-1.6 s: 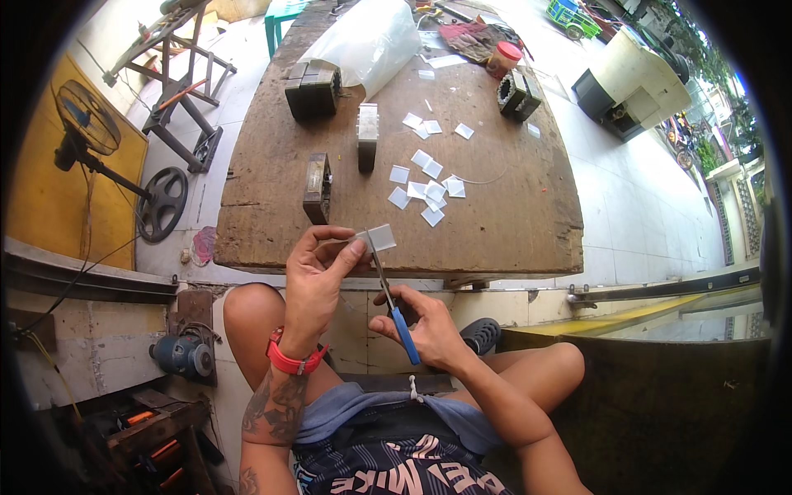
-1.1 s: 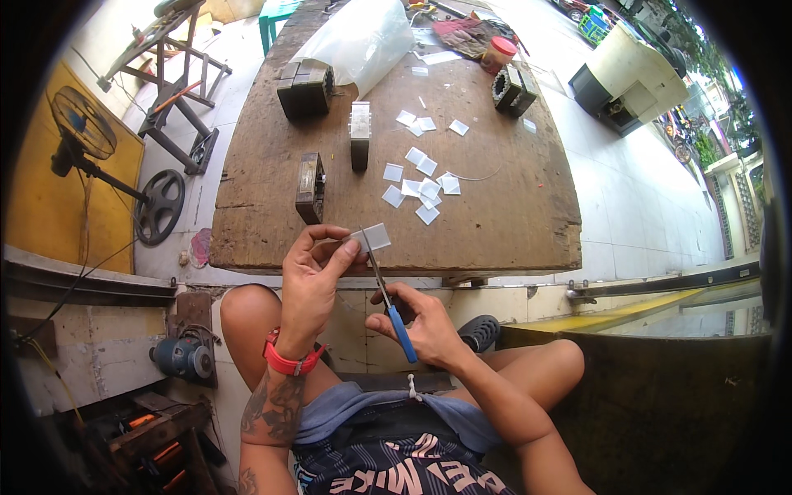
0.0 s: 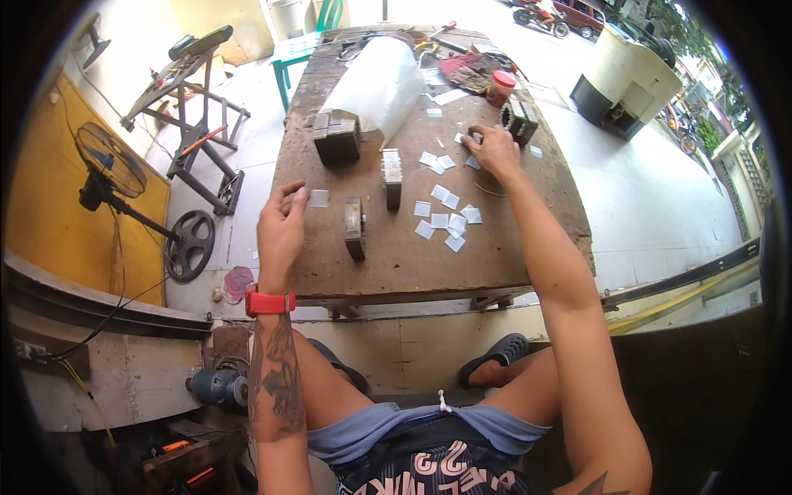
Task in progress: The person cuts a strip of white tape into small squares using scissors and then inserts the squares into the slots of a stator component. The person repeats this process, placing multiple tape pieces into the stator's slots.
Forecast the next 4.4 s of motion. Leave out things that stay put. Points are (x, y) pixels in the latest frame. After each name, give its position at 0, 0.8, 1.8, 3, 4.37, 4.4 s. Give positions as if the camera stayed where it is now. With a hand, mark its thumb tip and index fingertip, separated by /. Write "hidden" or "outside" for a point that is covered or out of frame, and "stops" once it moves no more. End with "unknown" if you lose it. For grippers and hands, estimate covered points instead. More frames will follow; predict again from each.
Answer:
square slotted metal stator: (355, 228) (377, 228) (390, 254) (389, 246) (380, 246) (380, 246)
white tape square: (471, 214) (471, 214) (471, 214) (471, 214) (477, 194) (477, 194)
left hand: (296, 191)/(295, 190) (331, 216)/(376, 196) (362, 261)/(381, 213) (350, 240)/(372, 212) (331, 233)/(374, 205) (331, 233)/(373, 205)
right hand: (466, 138)/(472, 132) (479, 209)/(482, 189) (426, 268)/(418, 241) (430, 257)/(437, 232) (479, 195)/(489, 190) (478, 196)/(489, 191)

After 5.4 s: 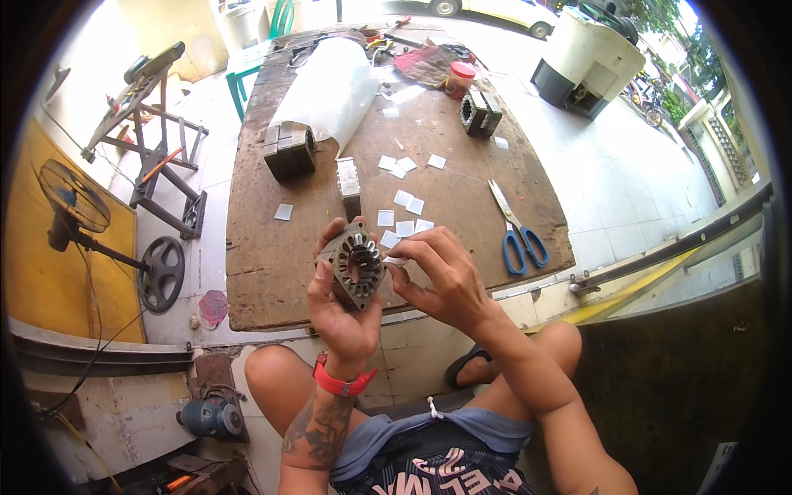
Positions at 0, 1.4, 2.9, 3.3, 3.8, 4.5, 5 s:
square slotted metal stator: (354, 265) (346, 258) (349, 259) (350, 271) (337, 272) (340, 245) (357, 265)
white tape square: (437, 161) (454, 204) hidden hidden hidden hidden hidden
white tape square: (406, 163) (406, 163) (424, 184) (383, 264) (370, 267) hidden hidden
white tape square: (424, 252) (424, 252) (424, 252) hidden hidden (424, 248) (396, 252)
left hand: (312, 263)/(337, 222) (294, 266)/(329, 212) (295, 255)/(342, 212) (320, 283)/(333, 223) (300, 283)/(316, 224) (282, 243)/(306, 213) (309, 255)/(338, 226)
right hand: (393, 274)/(391, 249) (449, 218)/(454, 198) (422, 192)/(421, 174) (385, 279)/(385, 252) (371, 287)/(369, 251) (430, 252)/(437, 239) (402, 269)/(400, 241)

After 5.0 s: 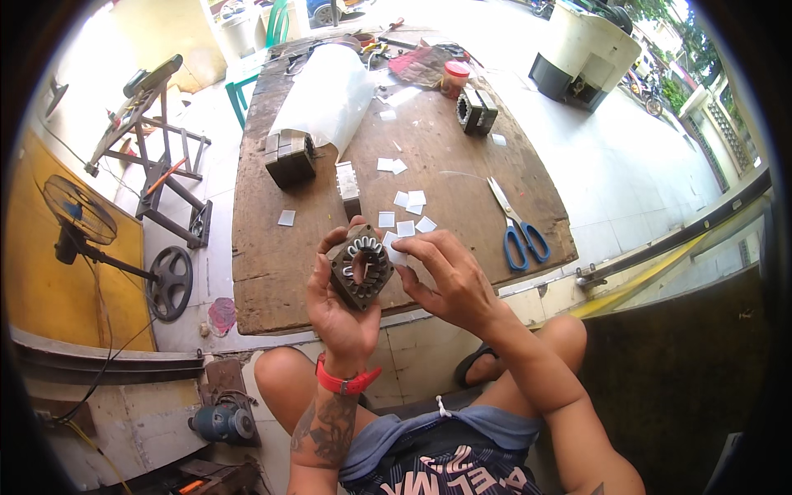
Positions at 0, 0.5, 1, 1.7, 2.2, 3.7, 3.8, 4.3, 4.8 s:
square slotted metal stator: (359, 266) (362, 268) (348, 266) (360, 258) (374, 269) (333, 258) (331, 257) (377, 278) (381, 281)
white tape square: (416, 197) (416, 197) (424, 189) (424, 266) (398, 263) hidden hidden hidden hidden
white tape square: (426, 225) (426, 225) (426, 225) (426, 225) (426, 225) (423, 237) (415, 263) (411, 256) (391, 272)
left hand: (311, 258)/(339, 229) (311, 261)/(340, 230) (288, 258)/(333, 222) (313, 255)/(350, 216) (332, 265)/(367, 224) (292, 256)/(305, 221) (289, 256)/(301, 225) (337, 251)/(365, 241) (346, 252)/(373, 245)
right hand: (403, 268)/(399, 241) (394, 271)/(388, 249) (430, 201)/(432, 190) (430, 277)/(421, 254) (408, 274)/(403, 257) (423, 259)/(431, 246) (420, 288)/(424, 274) (419, 272)/(406, 244) (419, 286)/(402, 270)

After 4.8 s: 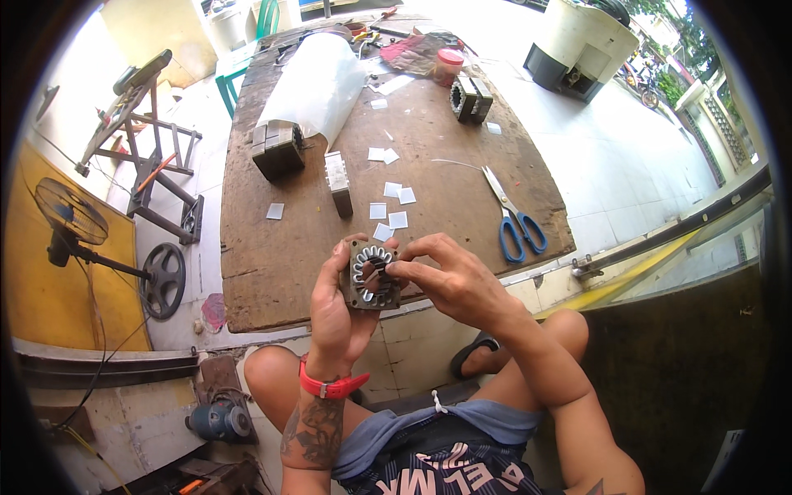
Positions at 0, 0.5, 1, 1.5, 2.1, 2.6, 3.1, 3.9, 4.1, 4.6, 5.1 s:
square slotted metal stator: (372, 275) (332, 261) (338, 258) (357, 270) (334, 263) (319, 262) (329, 258) (351, 266) (331, 262) (322, 256) (345, 254)
white tape square: (397, 220) (397, 220) (393, 235) (382, 257) hidden hidden hidden hidden hidden hidden hidden
white tape square: (377, 210) (377, 210) (377, 210) (377, 210) (377, 210) (359, 225) (383, 260) (372, 255) hidden hidden hidden
white tape square: (382, 231) (382, 231) (382, 231) (382, 231) (382, 231) (382, 231) (382, 231) (382, 231) (382, 231) (374, 247) (397, 247)
left hand: (335, 246)/(364, 238) (277, 246)/(334, 221) (284, 248)/(331, 214) (307, 248)/(352, 226) (280, 250)/(325, 220) (266, 255)/(311, 219) (280, 246)/(323, 218) (299, 247)/(348, 226) (278, 252)/(328, 224) (266, 252)/(313, 220) (295, 243)/(341, 221)
right hand: (412, 280)/(394, 264) (412, 223)/(413, 208) (397, 237)/(393, 217) (392, 266)/(383, 245) (379, 251)/(377, 230) (368, 242)/(372, 227) (388, 269)/(382, 253) (383, 271)/(371, 247) (376, 268)/(374, 238) (383, 276)/(384, 250) (408, 256)/(396, 234)

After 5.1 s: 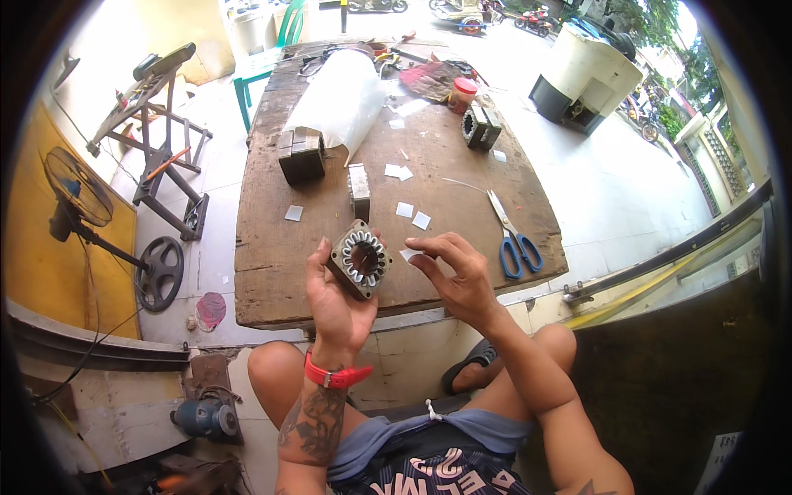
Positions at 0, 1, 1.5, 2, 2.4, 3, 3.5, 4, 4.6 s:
square slotted metal stator: (360, 259) (367, 267) (344, 261) (356, 259) (364, 265) (344, 255) (330, 254) (371, 267) (352, 262)
white tape square: (410, 255) (383, 259) hidden hidden hidden hidden hidden hidden hidden
white tape square: (421, 220) (421, 220) (421, 220) (395, 242) (387, 259) hidden hidden hidden hidden
white tape square: (405, 209) (405, 209) (405, 209) (405, 209) (405, 209) (405, 209) (407, 234) (409, 265) hidden
left hand: (314, 243)/(358, 228) (326, 248)/(365, 228) (291, 249)/(337, 224) (317, 252)/(347, 227) (328, 257)/(359, 234) (299, 248)/(342, 222) (287, 243)/(322, 220) (331, 247)/(364, 229) (308, 250)/(342, 226)
right hand: (417, 265)/(410, 244) (402, 274)/(391, 257) (429, 225)/(438, 211) (402, 256)/(398, 228) (397, 270)/(393, 253) (391, 249)/(393, 223) (404, 306)/(392, 297) (410, 273)/(410, 256) (385, 270)/(383, 247)

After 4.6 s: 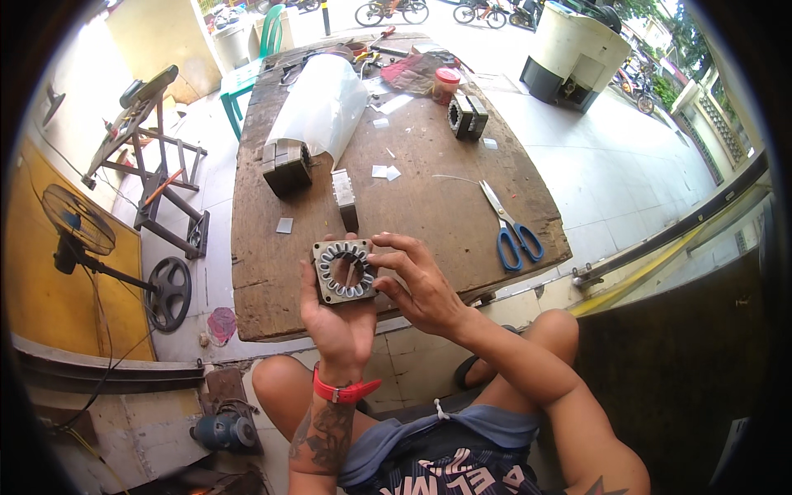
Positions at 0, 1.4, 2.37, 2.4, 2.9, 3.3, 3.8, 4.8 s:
white tape square: (392, 173) (389, 260) hidden hidden hidden hidden hidden hidden
white tape square: (380, 171) (380, 171) (380, 171) (380, 171) (400, 244) (385, 268) (355, 269) hidden
left hand: (299, 263)/(331, 235) (303, 258)/(340, 234) (281, 264)/(318, 231) (280, 263)/(316, 230) (327, 256)/(319, 226) (313, 264)/(335, 229) (307, 265)/(331, 229) (283, 264)/(321, 229)
right hand: (378, 276)/(373, 252) (396, 270)/(388, 251) (392, 190)/(397, 181) (389, 190)/(395, 179) (408, 248)/(410, 225) (389, 277)/(391, 258) (398, 287)/(367, 266) (367, 303)/(368, 263)

